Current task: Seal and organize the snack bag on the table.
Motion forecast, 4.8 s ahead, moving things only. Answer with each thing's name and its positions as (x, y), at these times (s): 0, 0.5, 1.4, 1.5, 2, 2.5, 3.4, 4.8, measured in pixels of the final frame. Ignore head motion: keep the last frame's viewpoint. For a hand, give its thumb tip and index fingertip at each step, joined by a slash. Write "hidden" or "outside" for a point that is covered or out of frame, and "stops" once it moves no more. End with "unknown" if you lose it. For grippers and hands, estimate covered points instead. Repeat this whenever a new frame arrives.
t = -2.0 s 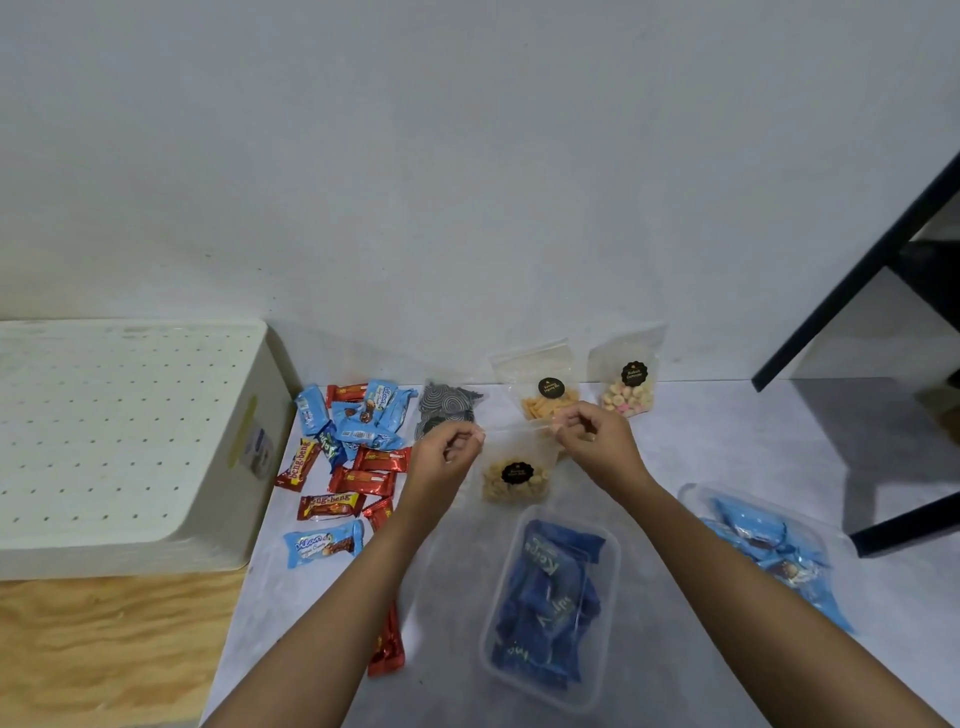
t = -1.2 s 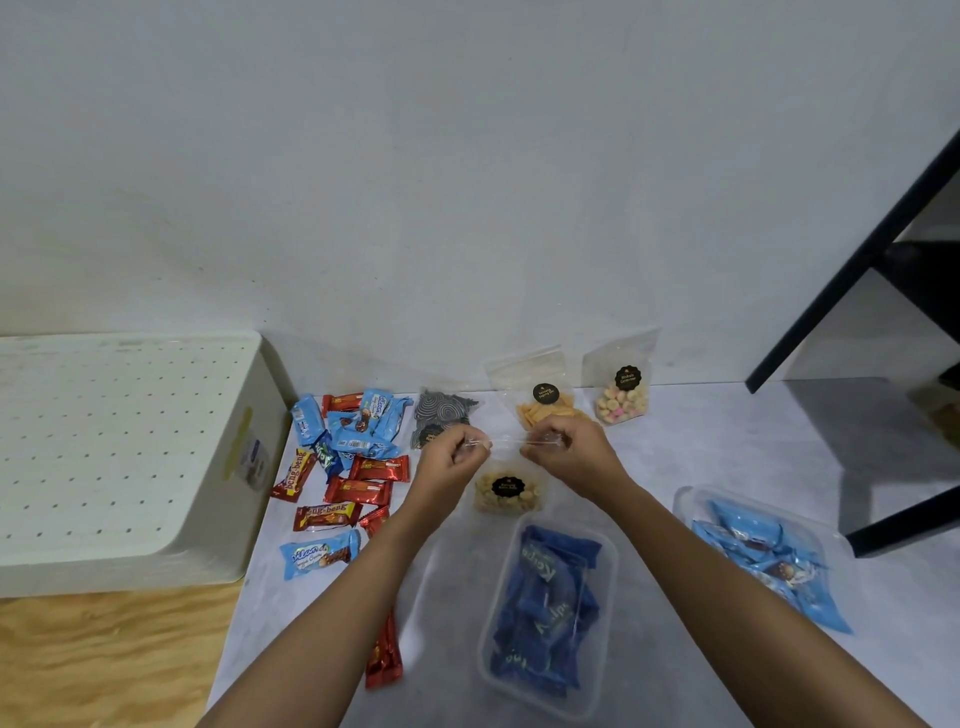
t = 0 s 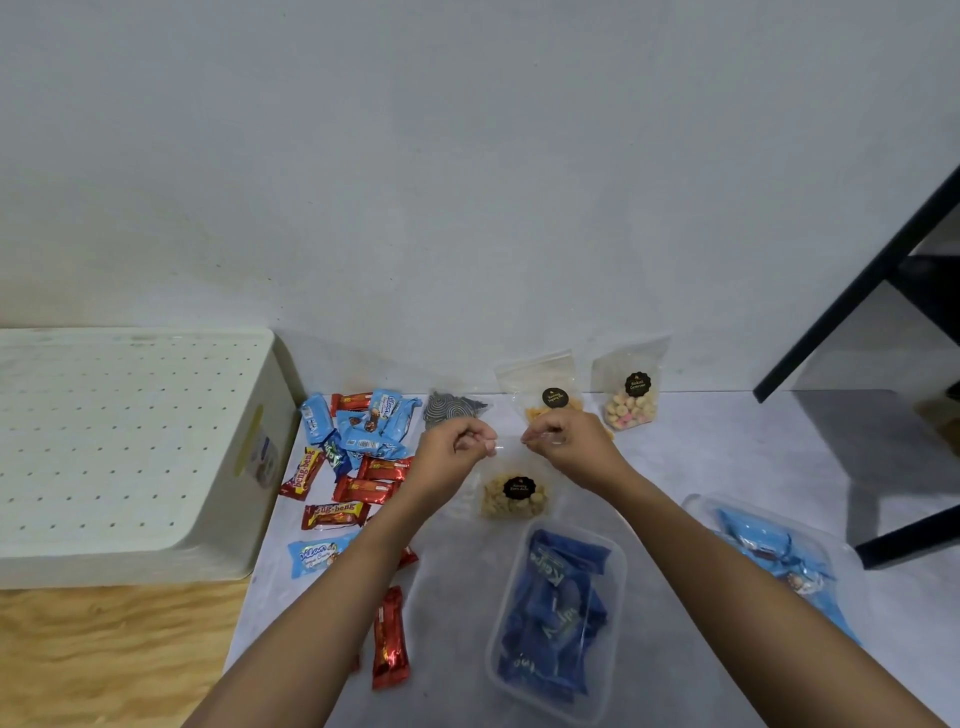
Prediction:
clear zip bag of pale yellow snacks: (514, 483) (519, 491) (525, 494) (525, 494) (523, 494) (525, 488) (582, 454) (648, 406)
left hand: (488, 446)/(493, 440) (491, 459)/(496, 451) (511, 447)/(514, 454) (511, 450)/(516, 453) (512, 456)/(520, 458) (515, 452)/(521, 453) (553, 417)/(560, 410) (465, 492)/(403, 499)
right hand: (529, 439)/(523, 441) (518, 449)/(514, 451) (535, 461)/(536, 456) (525, 463)/(534, 459) (537, 447)/(544, 461) (557, 461)/(547, 459) (636, 422)/(630, 420) (498, 455)/(481, 423)

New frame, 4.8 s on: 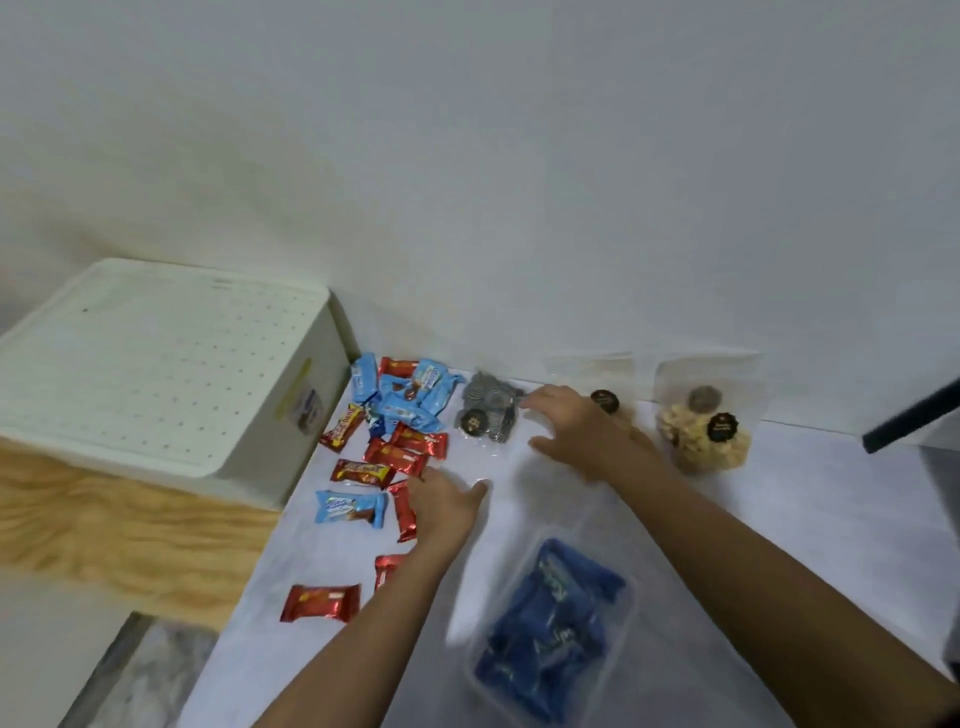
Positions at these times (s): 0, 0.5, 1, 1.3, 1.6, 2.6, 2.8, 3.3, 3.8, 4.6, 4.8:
clear zip bag of dark striped cookies: (486, 413) (477, 433) (514, 464) (484, 479) (491, 499) (511, 511) (511, 512) (497, 508) (486, 506) (491, 516) (490, 519)
left hand: (489, 479)/(429, 471) (482, 474)/(457, 475) (471, 437)/(484, 431) (466, 405)/(484, 396) (460, 430)/(461, 414) (493, 440)/(495, 434) (494, 439)/(496, 427) (487, 424)/(496, 419) (486, 423)/(496, 420) (490, 434)/(491, 442) (494, 433)/(501, 441)
right hand: (529, 450)/(520, 412) (503, 452)/(472, 409) (497, 454)/(504, 420) (514, 429)/(515, 427) (546, 447)/(536, 455) (583, 458)/(571, 466) (578, 460)/(567, 461) (542, 444)/(538, 453) (515, 438)/(514, 446) (511, 437)/(507, 446) (507, 439)/(508, 448)

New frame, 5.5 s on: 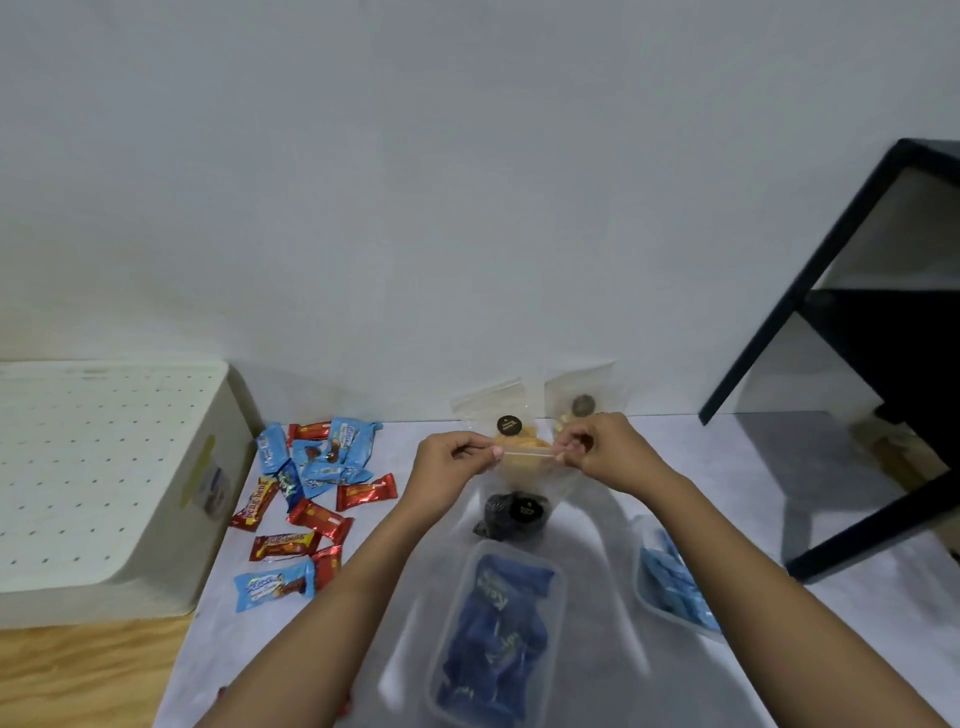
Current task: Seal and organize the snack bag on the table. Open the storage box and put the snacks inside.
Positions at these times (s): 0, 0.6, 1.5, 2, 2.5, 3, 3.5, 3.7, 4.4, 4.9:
clear zip bag of dark striped cookies: (516, 506) (547, 484) (546, 480) (540, 482) (538, 483) (543, 473) stops
white perforated box lid: (72, 470) (72, 470) (72, 470) (72, 470) (72, 470) (72, 470) (72, 470) (72, 470) (127, 458) (49, 406)
left hand: (501, 452)/(504, 447) (519, 409)/(515, 404) (539, 410)/(544, 414) (540, 418)/(544, 420) (529, 417)/(506, 399) (503, 403)/(502, 396) (256, 451)/(256, 422) (5, 515)/(14, 471) outside outside
right hand: (567, 457)/(556, 459) (561, 410)/(559, 412) (552, 401)/(557, 407) (578, 423)/(562, 417) (570, 408)/(555, 400) (565, 401)/(554, 389) (363, 477)/(384, 443) (196, 541)/(234, 500) (46, 491)/(143, 463) outside/(15, 415)

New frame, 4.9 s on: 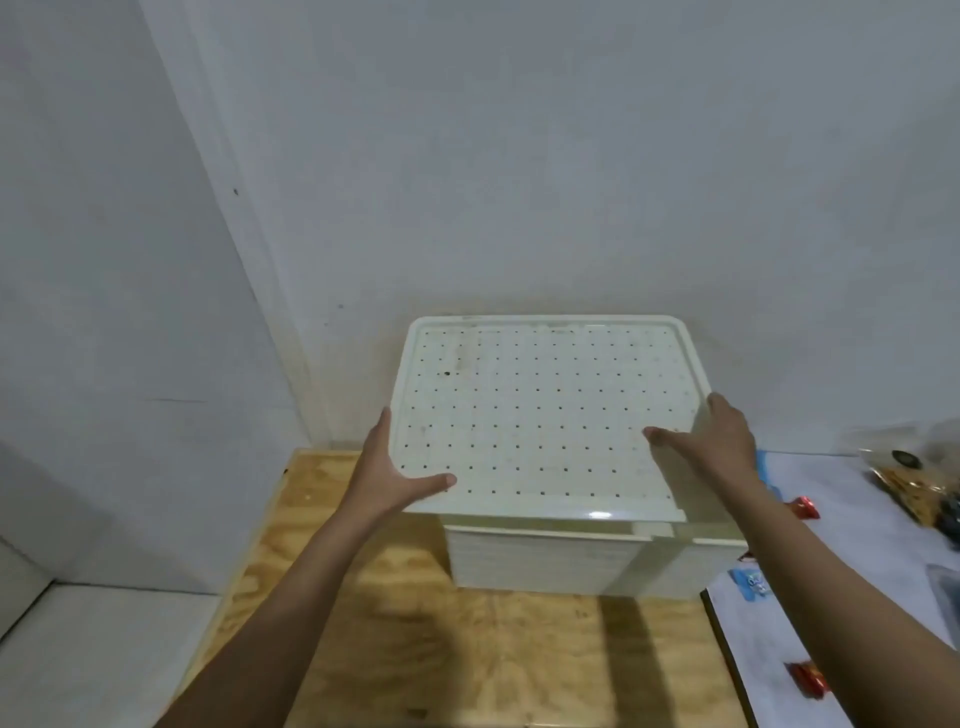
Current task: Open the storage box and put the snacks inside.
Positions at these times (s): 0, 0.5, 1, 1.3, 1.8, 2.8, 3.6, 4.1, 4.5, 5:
clear zip bag of dark striped cookies: (950, 513) (950, 513) (950, 513) (950, 513) (950, 513) (950, 513) (950, 513) outside (956, 447) (771, 403)
clear zip bag of orange snacks: (906, 476) (906, 476) (906, 476) (906, 476) (906, 476) (906, 476) (901, 476) (943, 444) (891, 418) (720, 384)
white perforated box lid: (549, 414) (303, 487) (321, 603) (339, 593) (323, 578) hidden hidden hidden hidden (292, 563)
left hand: (459, 478)/(417, 411) (128, 620)/(83, 550) (160, 724)/(111, 673) (208, 705)/(142, 645) (254, 565)/(208, 514) (947, 467)/(905, 428) (879, 441)/(865, 449) (942, 405)/(932, 427) (880, 367)/(886, 371) (692, 321)/(699, 325)
right hand: (640, 432)/(692, 412) (357, 486)/(419, 437) (356, 579)/(407, 527) (382, 588)/(419, 543) (387, 523)/(397, 488) outside outside outside outside (785, 336)/(787, 343)

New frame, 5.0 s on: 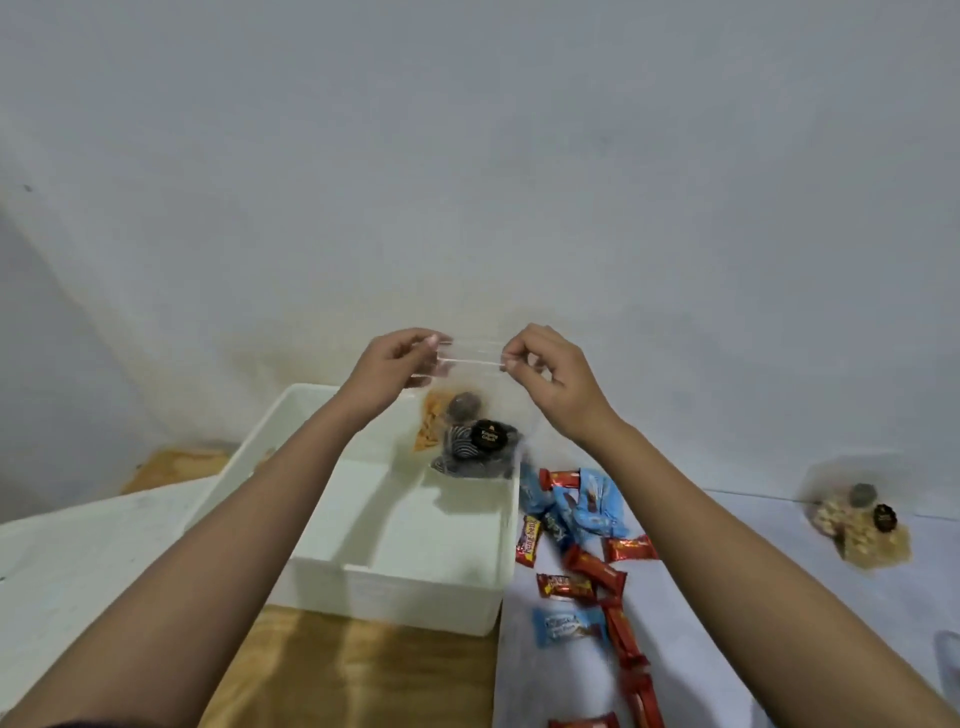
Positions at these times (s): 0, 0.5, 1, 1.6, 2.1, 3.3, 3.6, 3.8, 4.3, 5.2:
clear zip bag of pale yellow snacks: (879, 530) (879, 530) (879, 530) (879, 530) (879, 530) (898, 530) (959, 492) (942, 461) (552, 512) (446, 534)
clear zip bag of dark striped cookies: (480, 435) (463, 500) (469, 485) stops
clear zip bag of orange snacks: (447, 410) (441, 468) (459, 451) (465, 452) stops
clear zip bag of pink and cream snacks: (845, 504) (845, 504) (845, 504) (845, 504) (845, 504) (857, 507) (854, 476) (794, 443) (455, 494) (437, 518)
left hand: (436, 338)/(452, 342) (448, 418)/(464, 428) (454, 404)/(463, 415) (582, 397)/(573, 390) (945, 547)/(878, 483) (870, 468)/(869, 469) (876, 434)/(867, 428) (802, 394)/(792, 387) (425, 435)/(425, 423) (416, 476)/(429, 475)
right hand: (508, 361)/(504, 369) (485, 451)/(474, 446) (490, 430)/(482, 428) (714, 455)/(703, 435) outside (945, 482)/(943, 490) outside/(959, 454) (920, 406)/(925, 419) (568, 430)/(573, 440) (474, 492)/(467, 495)

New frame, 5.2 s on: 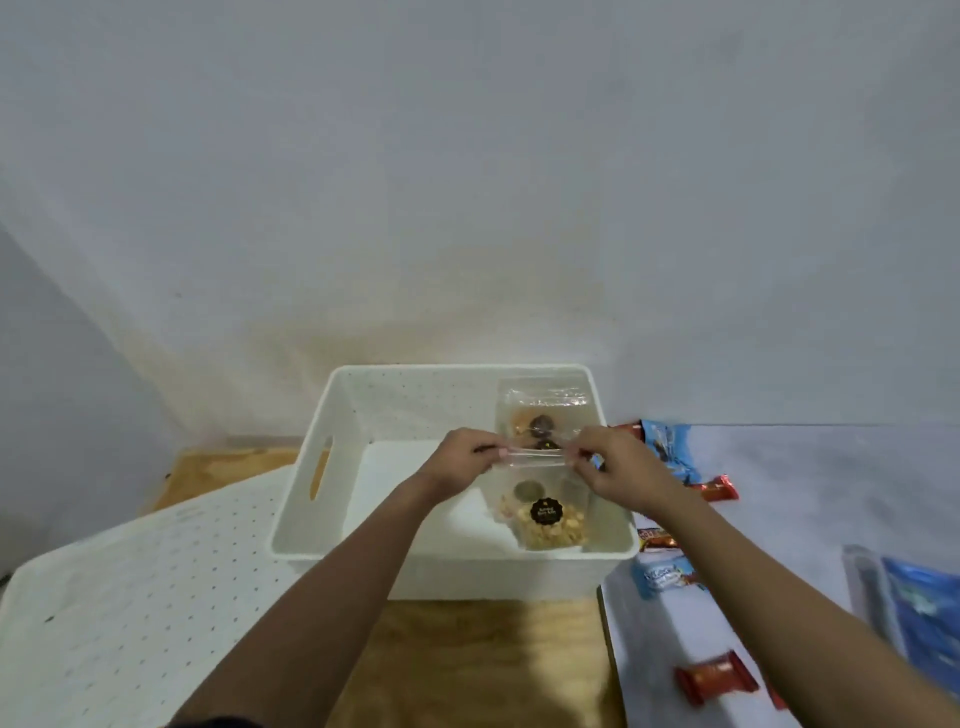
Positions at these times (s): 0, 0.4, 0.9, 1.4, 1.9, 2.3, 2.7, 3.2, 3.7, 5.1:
clear zip bag of pale yellow snacks: (546, 509) (542, 506) (541, 506) (577, 516) stops
clear zip bag of pink and cream snacks: (518, 492) (539, 484) (541, 484) hidden hidden hidden hidden hidden hidden hidden
clear container of dark blue packets: (915, 615) (915, 615) (915, 615) (915, 615) (915, 630) (909, 621) (901, 620) (936, 625) (906, 624) (923, 630)
clear container of light blue packets: outside outside outside outside outside outside outside outside (949, 579) (912, 554)
left hand: (502, 454)/(513, 451) (523, 447)/(528, 446) (516, 440)/(522, 442) (656, 411)/(651, 395) outside/(936, 581) outside outside/(936, 597) outside outside outside/(893, 526)
right hand: (572, 462)/(566, 466) (590, 463)/(581, 462) (581, 449)/(576, 447) (787, 449)/(786, 438) outside outside outside outside outside outside

